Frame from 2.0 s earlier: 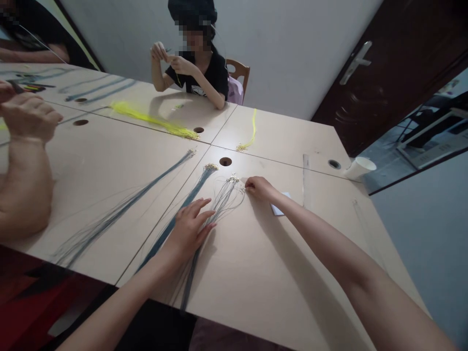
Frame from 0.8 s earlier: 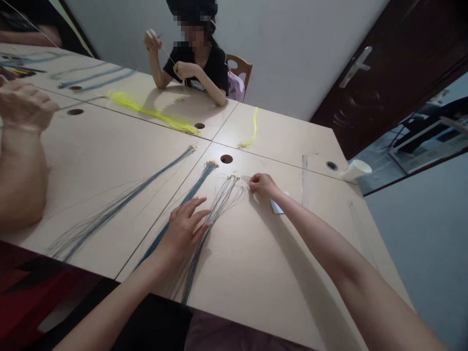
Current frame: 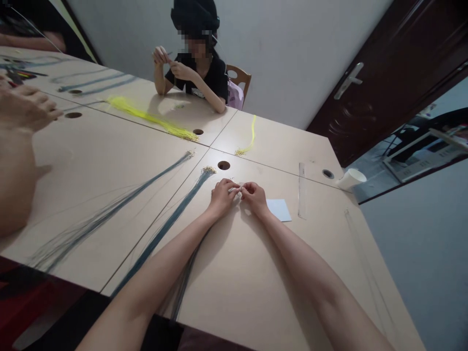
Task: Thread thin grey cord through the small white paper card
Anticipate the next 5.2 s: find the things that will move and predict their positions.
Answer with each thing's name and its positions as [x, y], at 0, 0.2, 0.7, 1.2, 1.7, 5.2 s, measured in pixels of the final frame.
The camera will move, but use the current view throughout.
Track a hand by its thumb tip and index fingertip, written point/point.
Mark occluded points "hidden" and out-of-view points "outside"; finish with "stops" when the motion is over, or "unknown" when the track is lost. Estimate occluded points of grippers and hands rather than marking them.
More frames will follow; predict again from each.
single thin grey cord: [240, 191] [240, 192] [238, 191] [238, 191] [240, 192] [324, 246]
left hand: [239, 188]/[240, 188] [239, 187]/[241, 188] [236, 186]/[237, 188] [236, 185]/[237, 188] [235, 184]/[236, 185] [285, 204]/[280, 191]
right hand: [243, 189]/[244, 190] [242, 188]/[243, 190] [242, 189]/[240, 191] [242, 187]/[240, 190] [247, 185]/[245, 188] [351, 217]/[344, 220]

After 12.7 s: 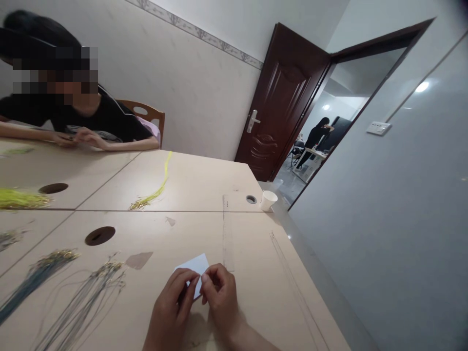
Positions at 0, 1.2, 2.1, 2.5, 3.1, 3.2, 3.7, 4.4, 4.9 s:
single thin grey cord: [201, 278] [199, 350] [199, 348] [199, 350] [202, 348] stops
left hand: [197, 283]/[200, 283] [203, 287]/[203, 286] [202, 288]/[203, 287] stops
right hand: [204, 276]/[204, 283] [211, 279]/[211, 286] stops

